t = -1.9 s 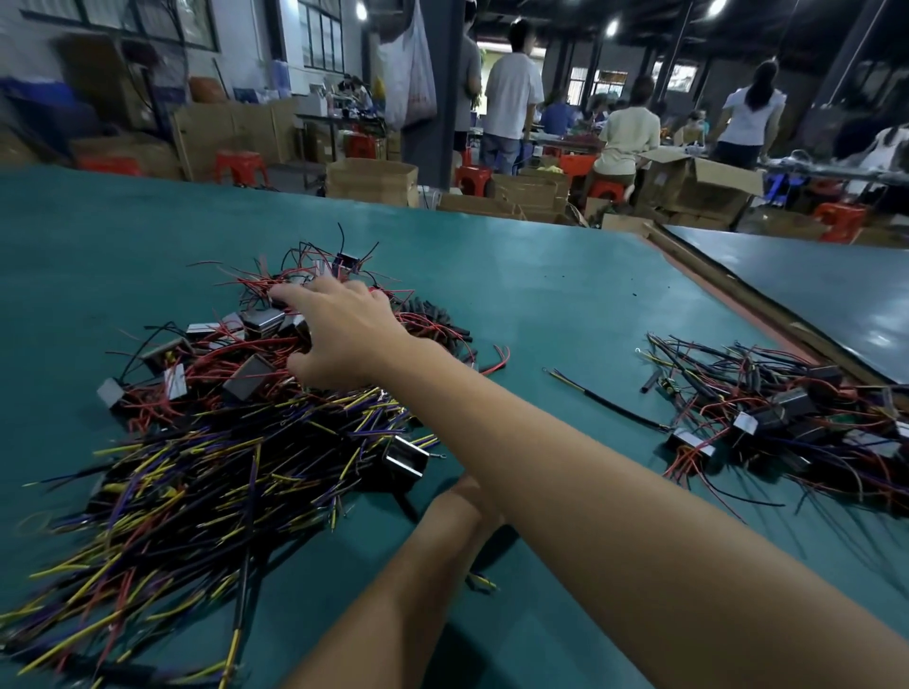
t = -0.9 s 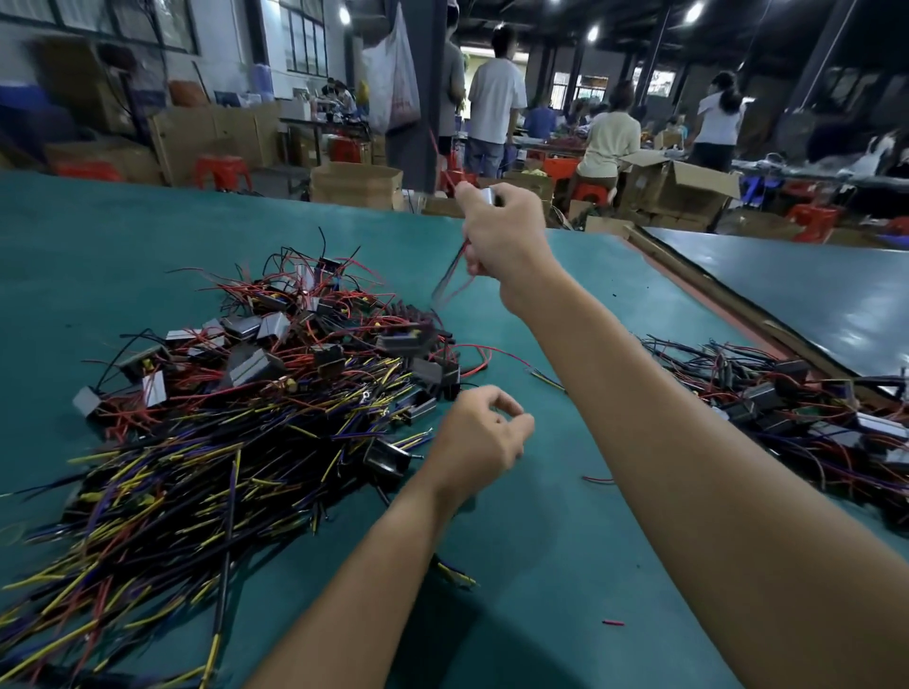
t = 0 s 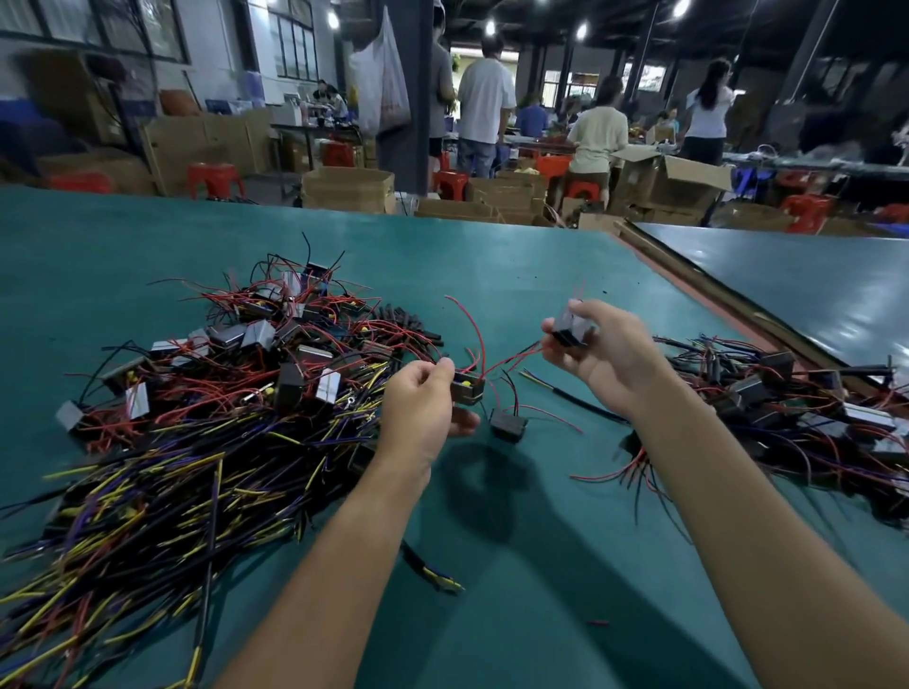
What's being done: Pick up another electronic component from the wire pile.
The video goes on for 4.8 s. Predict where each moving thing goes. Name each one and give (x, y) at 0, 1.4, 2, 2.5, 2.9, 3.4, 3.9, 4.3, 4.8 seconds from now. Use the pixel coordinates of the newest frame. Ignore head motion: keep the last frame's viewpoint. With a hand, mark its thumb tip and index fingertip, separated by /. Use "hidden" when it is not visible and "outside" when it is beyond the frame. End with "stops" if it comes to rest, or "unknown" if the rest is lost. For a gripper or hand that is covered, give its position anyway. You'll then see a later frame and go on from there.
black component with red wires: (572, 330) (605, 429) (599, 433) (598, 498) (588, 470) (594, 487) (556, 494) (536, 465) (523, 477)
black component with red wires: (507, 425) (494, 442) (531, 417) (521, 429) (521, 429) (521, 429) (500, 451) (488, 445) (474, 437)
black component with red wires: (466, 386) (481, 411) (476, 439) (366, 335) (397, 346) (354, 367) (309, 390) stops
left hand: (445, 358)/(453, 376) (448, 360)/(479, 391) (477, 409)/(468, 389) (356, 338)/(360, 345) (378, 333)/(389, 358) (343, 331)/(347, 338) (517, 462)/(500, 487) (482, 404)/(492, 416) (478, 405)/(483, 404)
right hand: (565, 306)/(562, 310) (575, 400)/(578, 395) (567, 394)/(564, 394) (545, 460)/(529, 455) (556, 399)/(557, 358) (553, 408)/(558, 426) (552, 388)/(544, 390) (559, 390)/(555, 391) (492, 430)/(503, 449)

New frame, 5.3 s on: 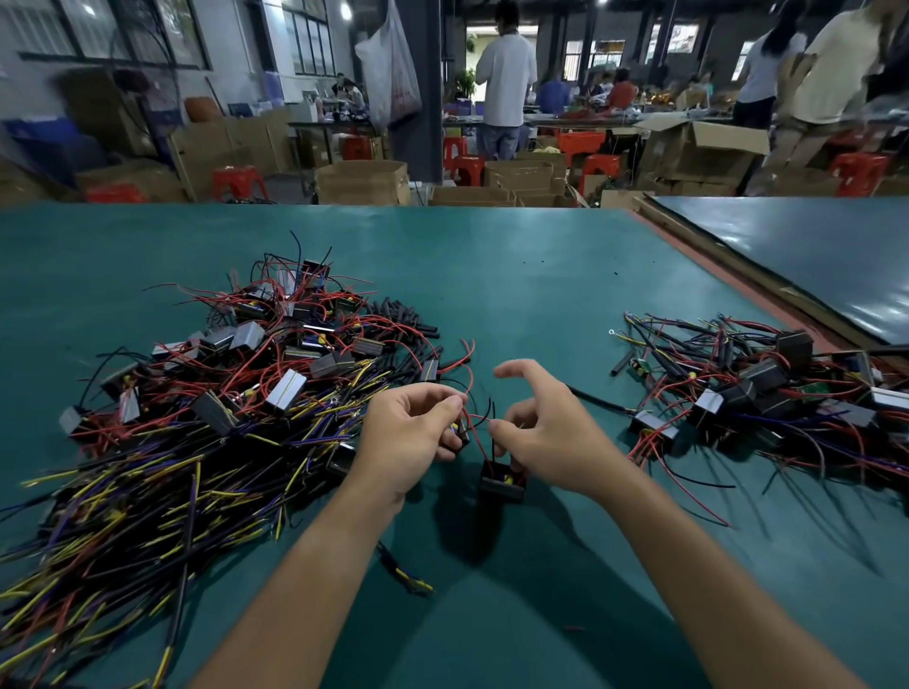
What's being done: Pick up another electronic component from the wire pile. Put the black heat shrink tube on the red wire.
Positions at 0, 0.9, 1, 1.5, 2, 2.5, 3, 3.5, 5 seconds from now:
black component with red wires: (503, 482) (512, 491) (511, 490) (513, 492) (512, 496) (512, 494) (505, 493) (506, 493) (514, 499)
black component with red wires: (459, 433) (481, 468) (481, 467) (482, 469) (481, 471) (483, 476) (479, 476) (479, 476) (481, 486)
black heat shrink tube: hidden hidden hidden hidden hidden hidden hidden (429, 346) (521, 371)
left hand: (455, 399)/(466, 403) (469, 403)/(475, 397) (472, 403)/(477, 401) (476, 404)/(457, 389) (478, 408)/(444, 397) (499, 421)/(495, 413) (479, 401)/(483, 415) (484, 404)/(488, 407) (504, 421)/(488, 410)
right hand: (492, 422)/(490, 390) (484, 405)/(488, 413) (484, 406)/(487, 414) (489, 409)/(497, 405) (494, 400)/(493, 408) (496, 361)/(485, 381) (432, 346)/(412, 353) (448, 345)/(432, 328) (513, 380)/(509, 360)

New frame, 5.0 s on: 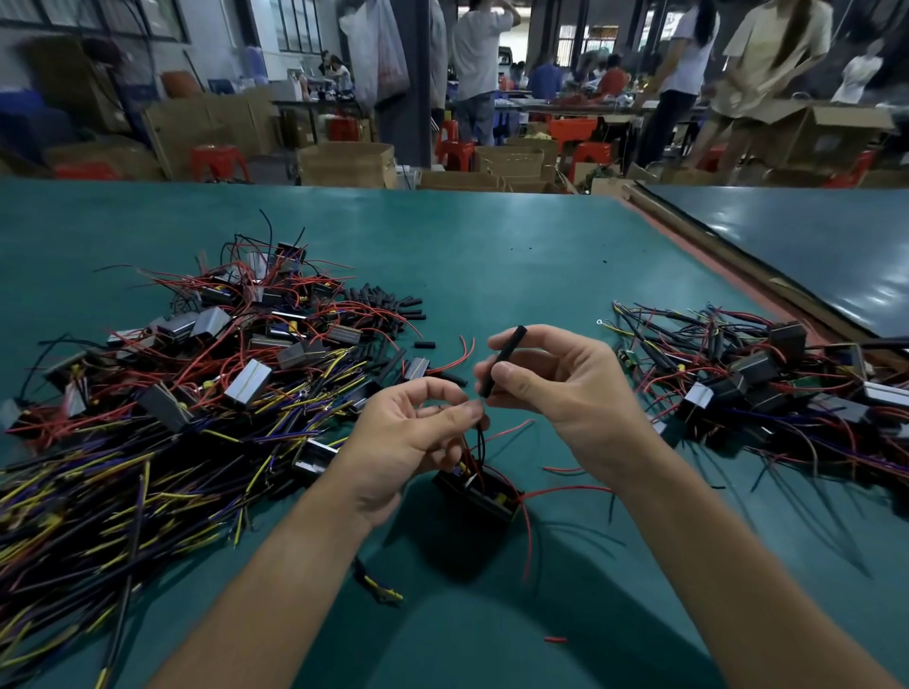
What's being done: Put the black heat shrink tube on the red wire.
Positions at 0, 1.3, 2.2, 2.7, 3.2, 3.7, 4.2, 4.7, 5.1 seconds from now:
black heat shrink tube: (503, 359) (493, 411) (487, 424) (492, 429) (494, 431) (495, 429) (498, 442) (502, 436) (492, 440)
left hand: (483, 414)/(467, 402) (491, 462)/(478, 418) (492, 458)/(462, 388) (491, 464)/(467, 396) (491, 465)/(467, 397) (489, 461)/(469, 398) (499, 471)/(471, 399) (493, 464)/(472, 398) (479, 470)/(455, 418)
right hand: (494, 370)/(490, 348) (480, 434)/(483, 425) (490, 390)/(498, 408) (500, 402)/(508, 416) (504, 402)/(510, 413) (503, 395)/(511, 406) (513, 423)/(517, 430) (497, 337)/(491, 360) (404, 347)/(392, 345)

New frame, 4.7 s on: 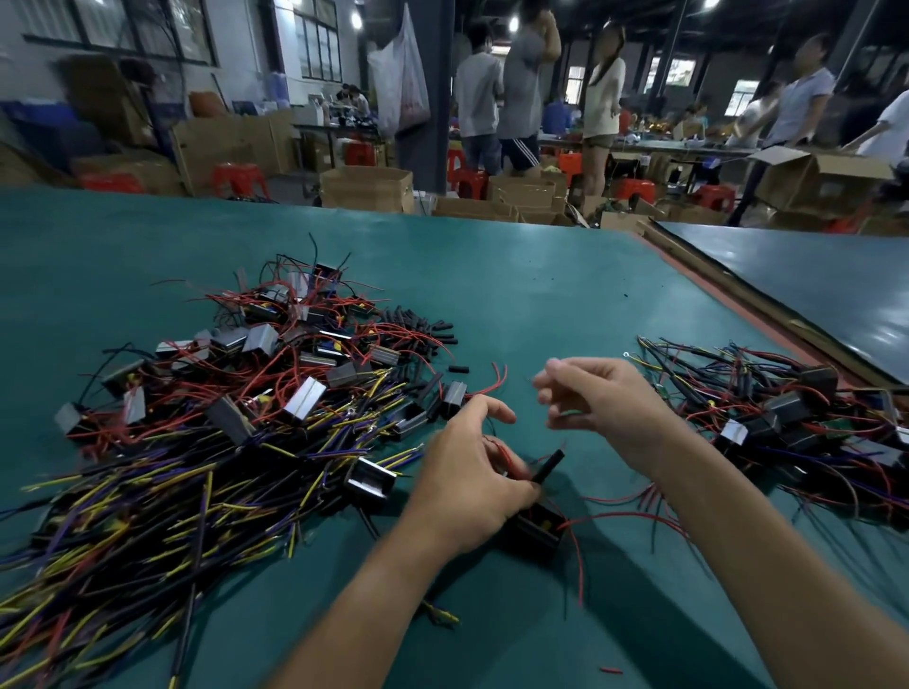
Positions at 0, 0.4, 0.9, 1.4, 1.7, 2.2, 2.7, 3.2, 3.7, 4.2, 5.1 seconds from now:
black component with red wires: (541, 524) (534, 527) (554, 526) (556, 523) (560, 523) (560, 524) (556, 524) (563, 528) (566, 525) (562, 525) (559, 525)
black heat shrink tube: (547, 466) (538, 469) (543, 467) (541, 462) (541, 463) (529, 466) (524, 471) (528, 469) (535, 470) (534, 469) (547, 475)
black heat shrink tube: hidden hidden (468, 347) (540, 417) (536, 418) (528, 416) (545, 393) (547, 387) (538, 394) (552, 379) (542, 397)
left hand: (537, 493)/(518, 427) (522, 498)/(503, 446) (513, 480)/(502, 427) (518, 456)/(515, 451) (519, 436)/(522, 446) (513, 440)/(502, 433) (525, 439)/(511, 440) (523, 438)/(537, 433) (532, 438)/(541, 438) (529, 449)/(536, 439) (540, 466)/(537, 454)
right hand: (541, 369)/(535, 391) (440, 372)/(426, 370) (487, 331)/(491, 352) (560, 392)/(561, 416) (551, 390)/(551, 410) (543, 385)/(534, 402) (544, 385)/(544, 399) (548, 379)/(544, 383) (544, 387)/(535, 390) (555, 374)/(550, 375) (545, 386)/(535, 390)

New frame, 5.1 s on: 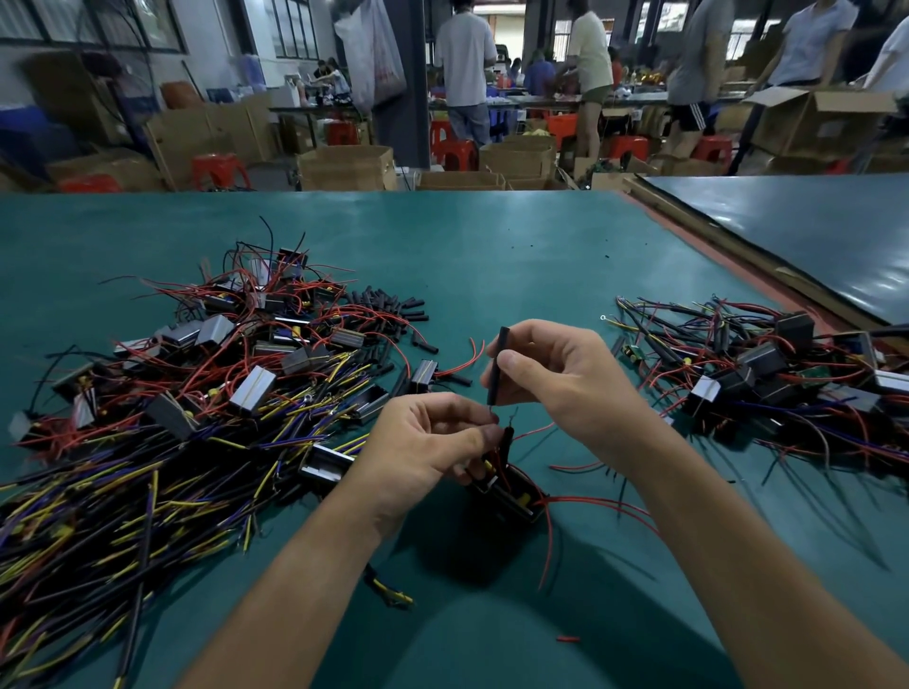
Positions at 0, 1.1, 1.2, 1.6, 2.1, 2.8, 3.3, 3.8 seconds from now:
black component with red wires: (518, 496) (505, 491) (502, 490) (502, 489) (500, 488) (502, 489) stops
black heat shrink tube: (506, 446) (483, 436) (481, 434) (481, 433) (488, 433) (488, 433) (493, 432) (495, 429)
black heat shrink tube: (497, 365) (510, 365) (507, 364) (503, 362) (505, 369) (503, 378) (498, 391) (502, 414)
left hand: (499, 437)/(494, 425) (477, 413)/(496, 411) (477, 412)/(496, 410) (476, 412)/(495, 406) (484, 419)/(499, 413) (487, 417)/(480, 420) (482, 438)/(473, 414) (493, 464)/(492, 434)
right hand: (500, 354)/(489, 359) (507, 368)/(508, 369) (505, 367)/(505, 367) (504, 366)/(501, 363) (504, 371)/(502, 371) (500, 381)/(499, 387) (496, 398)/(493, 404) (497, 423)/(497, 429)

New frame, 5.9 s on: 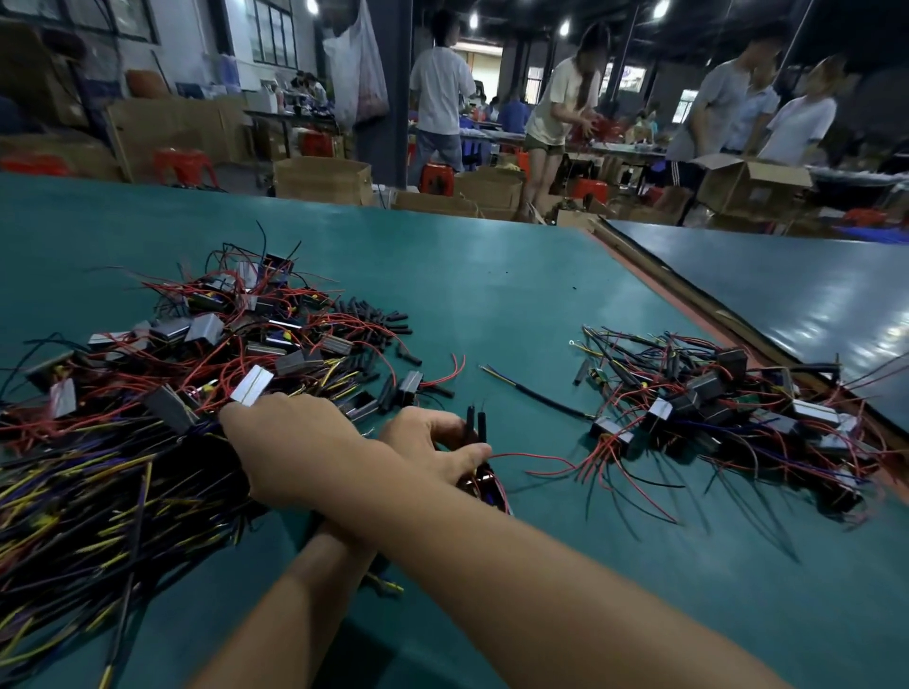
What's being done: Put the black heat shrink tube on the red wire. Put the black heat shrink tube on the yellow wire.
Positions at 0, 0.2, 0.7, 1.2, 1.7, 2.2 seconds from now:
black component with red wires: (491, 492) (485, 482) (485, 510) (484, 493) stops
black heat shrink tube: (470, 423) (465, 422) (466, 422) (459, 422) (455, 422) (450, 420)
black heat shrink tube: (481, 428) (477, 425) (477, 425) (473, 426) (463, 427) hidden
black cable with yellow and purple wires: hidden hidden (420, 252) (544, 335) (509, 350) (507, 361)
right hand: (254, 451)/(249, 431) (273, 433)/(267, 428) (444, 277)/(434, 279) (515, 365)/(524, 350) (479, 405)/(485, 383) (491, 412)/(486, 388)

